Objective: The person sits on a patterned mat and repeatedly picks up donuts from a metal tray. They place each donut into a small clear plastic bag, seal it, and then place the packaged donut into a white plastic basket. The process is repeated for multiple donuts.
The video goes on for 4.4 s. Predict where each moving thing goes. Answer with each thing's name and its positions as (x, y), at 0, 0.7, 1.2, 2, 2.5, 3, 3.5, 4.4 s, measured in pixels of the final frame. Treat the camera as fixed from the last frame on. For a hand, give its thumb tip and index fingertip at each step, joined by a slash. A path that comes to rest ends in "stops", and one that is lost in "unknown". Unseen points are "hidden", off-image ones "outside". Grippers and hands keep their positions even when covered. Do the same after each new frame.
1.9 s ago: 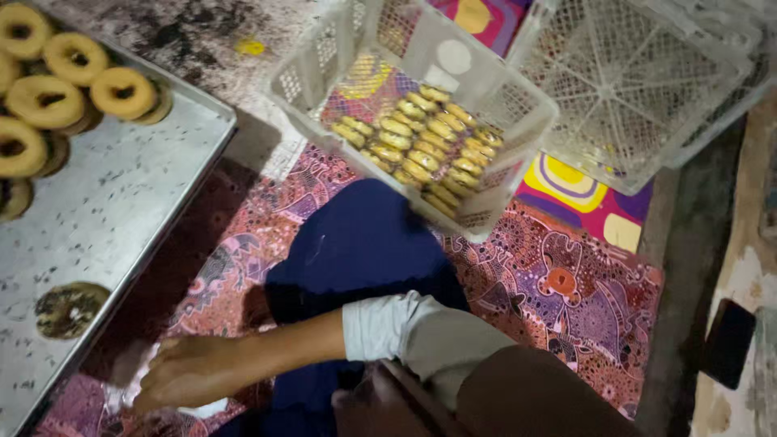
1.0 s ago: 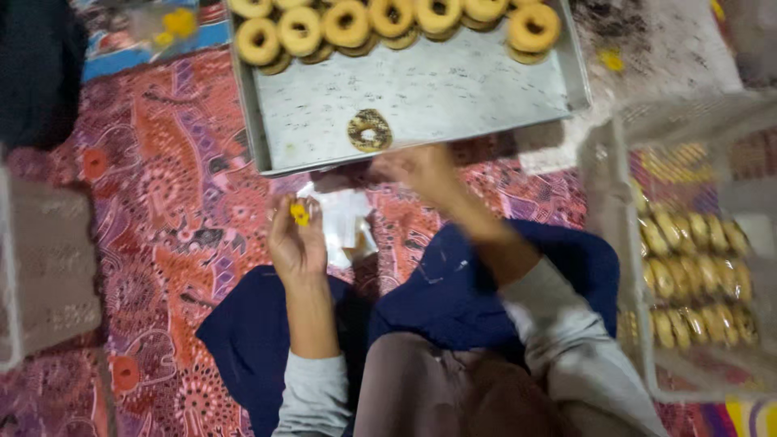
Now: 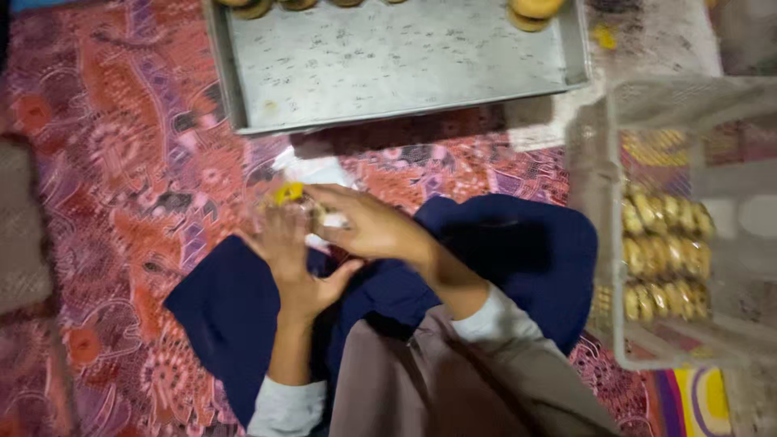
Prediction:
chocolate sprinkle donut: (299, 212) (270, 313) (246, 307) (265, 310) (264, 311) (270, 321) (261, 321) (243, 294)
clear plastic bag with yellow logo: (293, 204) (273, 306) (248, 299) (263, 306) (262, 305) (271, 319) (263, 320) (245, 294)
left hand: (326, 243)/(310, 208) (261, 295)/(261, 283) (235, 318)/(217, 304) (238, 304)/(240, 304) (227, 306)/(232, 304) (241, 337)/(248, 340) (244, 344)/(250, 341) (231, 329)/(240, 337)
right hand: (312, 225)/(304, 183) (260, 308)/(233, 297) (294, 303)/(280, 283) (261, 272)/(261, 278) (265, 287)/(262, 284) (298, 301)/(301, 304) (294, 344)/(284, 336) (285, 294)/(285, 292)

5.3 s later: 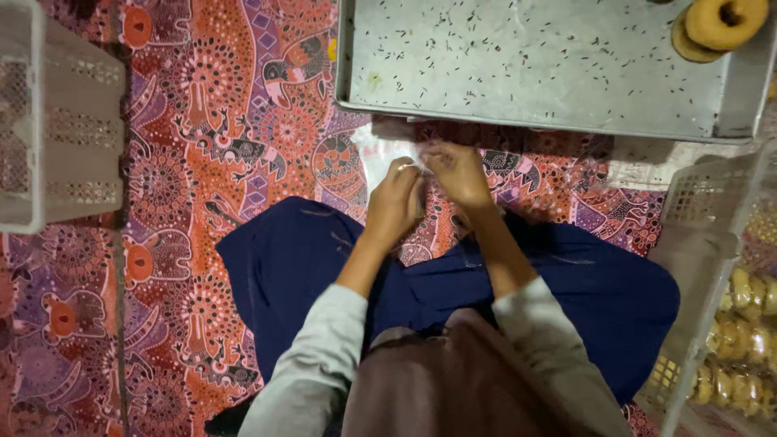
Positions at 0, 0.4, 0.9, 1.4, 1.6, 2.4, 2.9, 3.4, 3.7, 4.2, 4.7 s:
chocolate sprinkle donut: (725, 18) (725, 18) outside (496, 107) (478, 106) (330, 307) (337, 281) (322, 264) (349, 260) (471, 212) (475, 212)
clear plastic bag with yellow logo: (410, 170) (481, 180) (503, 67) (464, 74) (479, 101) (321, 313) (329, 285) (318, 269) (347, 262) (470, 212) (476, 213)
clear plastic bag with yellow logo: hidden hidden (392, 190) (392, 190) (392, 190) (392, 190) (392, 190) (392, 190) (392, 190) (392, 190) (439, 169)
left hand: (417, 188)/(407, 164) (472, 179)/(473, 171) (469, 38)/(481, 42) (404, 56)/(441, 29) (449, 107)/(497, 71) (308, 285)/(310, 272) (305, 305)/(288, 289) (286, 296)/(295, 294) (328, 286)/(328, 289) (384, 185)/(384, 175) (420, 156)/(411, 131)
right hand: (424, 156)/(423, 146) (472, 196)/(474, 172) (683, 25)/outside (494, 153)/(530, 96) (483, 153)/(515, 89) (323, 309)/(307, 296) (342, 305)/(332, 268) (342, 269)/(337, 260) (374, 261)/(381, 257) (463, 188)/(491, 170) (453, 196)/(467, 166)

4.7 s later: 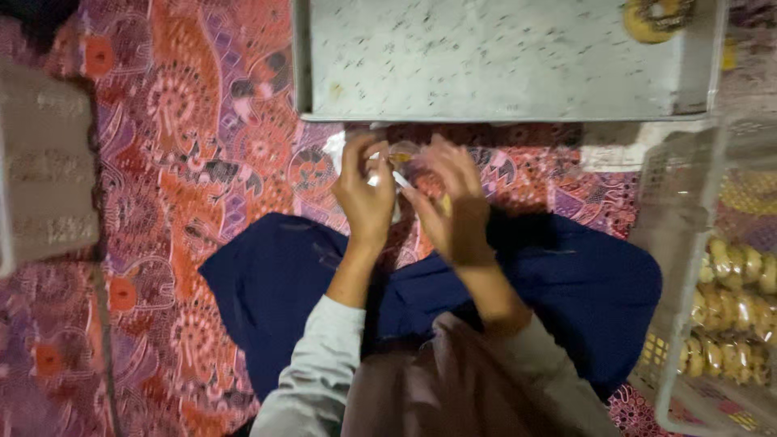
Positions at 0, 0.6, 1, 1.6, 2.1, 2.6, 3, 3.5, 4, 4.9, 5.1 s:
chocolate sprinkle donut: (458, 214) (458, 214) (458, 214) (458, 214) (458, 214) (458, 214) (458, 214) (458, 214) (458, 214) (448, 211) (484, 202)
chocolate sprinkle donut: (451, 207) (457, 207) (457, 207) (457, 207) (457, 207) (457, 207) (457, 207) (457, 207) (457, 207) (440, 202) (481, 196)
chocolate sprinkle donut: (657, 16) outside (549, 67) (435, 121) (350, 201) (298, 347) (290, 351) (293, 317) (260, 297) (436, 203) (484, 201)
clear plastic bag with yellow logo: (459, 216) (459, 216) (459, 216) (459, 216) (459, 216) (459, 216) (459, 216) (459, 216) (459, 216) (448, 211) (484, 202)
clear plastic bag with yellow logo: (452, 208) (458, 209) (458, 209) (458, 209) (458, 209) (458, 209) (458, 209) (458, 209) (458, 209) (442, 203) (485, 196)
clear plastic bag with yellow logo: (401, 168) (435, 68) (406, 57) (398, 95) (352, 194) (302, 332) (294, 338) (297, 306) (264, 293) (435, 202) (481, 201)
left hand: (383, 156)/(371, 133) (433, 57)/(395, 17) (374, 35)/(383, 29) (399, 99)/(432, 61) (415, 263)/(378, 208) (283, 303)/(280, 293) (278, 307)/(285, 297) (274, 337)/(274, 316) (253, 324)/(261, 328) (439, 209)/(430, 202) (473, 214)/(479, 202)
right hand: (418, 193)/(427, 161) (593, 44)/outside (531, 100)/(542, 40) (433, 153)/(454, 93) (384, 212)/(371, 161) (305, 316)/(308, 317) (286, 327)/(262, 322) (317, 312)/(308, 274) (311, 288)/(315, 289) (453, 198)/(451, 175) (481, 199)/(469, 188)

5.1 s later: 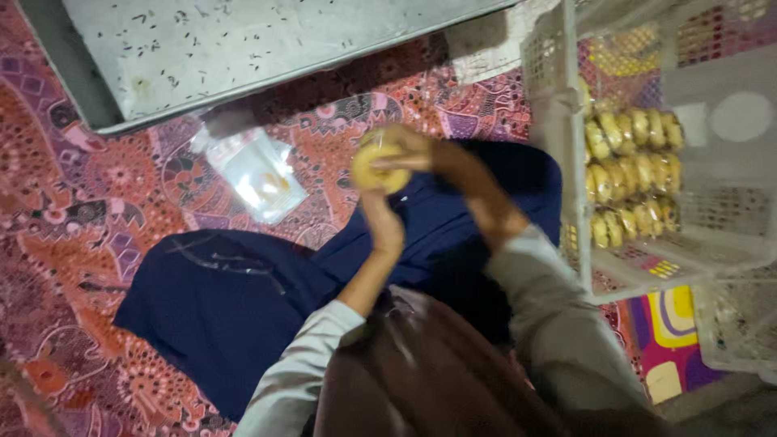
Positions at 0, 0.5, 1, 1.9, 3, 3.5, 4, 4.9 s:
chocolate sprinkle donut: outside outside outside outside (120, 133) (168, 284) (211, 340) (213, 318)
clear plastic bag with yellow logo: (260, 176) (259, 194) (285, 191) (56, 96) (38, 139) (146, 293) (195, 344) (204, 319)
left hand: (377, 185)/(382, 170) (230, 181)/(222, 173) (283, 201)/(285, 183) (51, 71)/outside (173, 188)/(72, 192) (194, 299)/(176, 294) (185, 321)/(183, 307) (179, 329)/(192, 325)

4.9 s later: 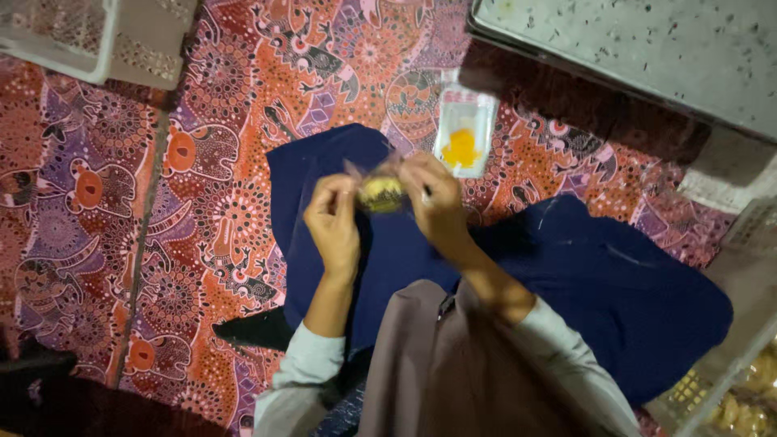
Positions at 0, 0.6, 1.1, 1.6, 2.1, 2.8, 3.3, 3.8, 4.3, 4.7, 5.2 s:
chocolate sprinkle donut: (382, 193) (503, 145) (513, 157) (522, 169) (532, 182) stops
chocolate sprinkle donut: hidden hidden hidden hidden outside (469, 83) (472, 71) (391, 224) (386, 205) (386, 217) (403, 187)
clear plastic bag with yellow logo: (382, 188) (504, 144) (513, 157) (522, 171) (531, 184) stops
clear plastic bag with yellow logo: (464, 136) (464, 123) (473, 108) (520, 63) (437, 14) (430, 28) (472, 71) (394, 214) (385, 199) (386, 209) (403, 187)
left hand: (346, 180)/(354, 185) (459, 123)/(458, 104) (473, 108)/(455, 75) (511, 139)/(517, 116) outside (389, 36)/outside (492, 170)/(494, 140) (366, 190)/(379, 183) (355, 195)/(362, 182) (352, 187)/(369, 185) (388, 206)/(384, 210)
right hand: (404, 173)/(403, 171) (522, 137)/(519, 130) (488, 101)/(483, 93) (491, 132)/(508, 111) outside (473, 120)/(506, 61) (484, 123)/(510, 73) (405, 209)/(404, 199) (428, 171)/(423, 138) (406, 188)/(385, 185) (430, 192)/(436, 189)

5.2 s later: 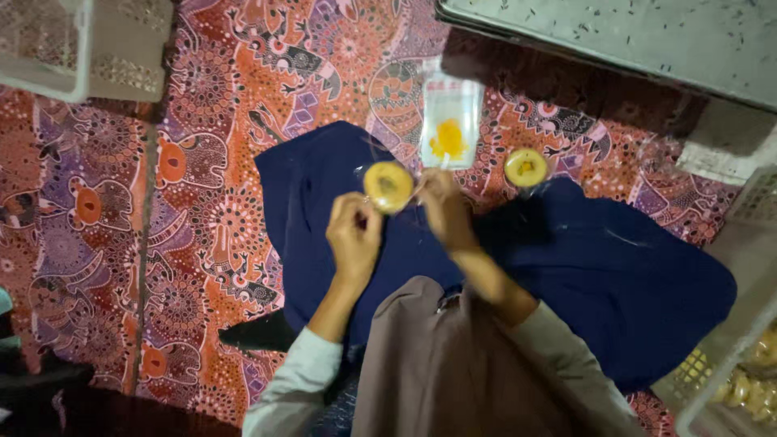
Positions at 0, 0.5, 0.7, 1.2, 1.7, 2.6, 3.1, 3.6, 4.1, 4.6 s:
chocolate sprinkle donut: (388, 186) (521, 160) (535, 165) stops
chocolate sprinkle donut: hidden hidden hidden hidden outside (414, 33) (402, 107) (371, 236) (392, 236) (388, 231)
clear plastic bag with yellow logo: (388, 186) (521, 160) (535, 167) stops
clear plastic bag with yellow logo: (449, 126) (446, 124) (449, 113) (480, 62) (360, 20) (409, 8) (401, 105) (368, 228) (390, 233) (385, 223)
left hand: (372, 207)/(368, 211) (436, 122)/(439, 110) (453, 125)/(452, 110) (462, 117)/(459, 91) (331, 6)/outside (413, 61)/(402, 29) (447, 184)/(430, 144) (337, 203)/(343, 199) (370, 212)/(373, 204) (337, 204)/(355, 196)
right hand: (416, 188)/(423, 184) (525, 138)/(534, 128) (483, 110)/(489, 95) (469, 120)/(482, 77) outside (417, 78)/(442, 2) (424, 133)/(424, 74) (380, 222)/(383, 215) (400, 185)/(391, 156) (400, 205)/(382, 197)

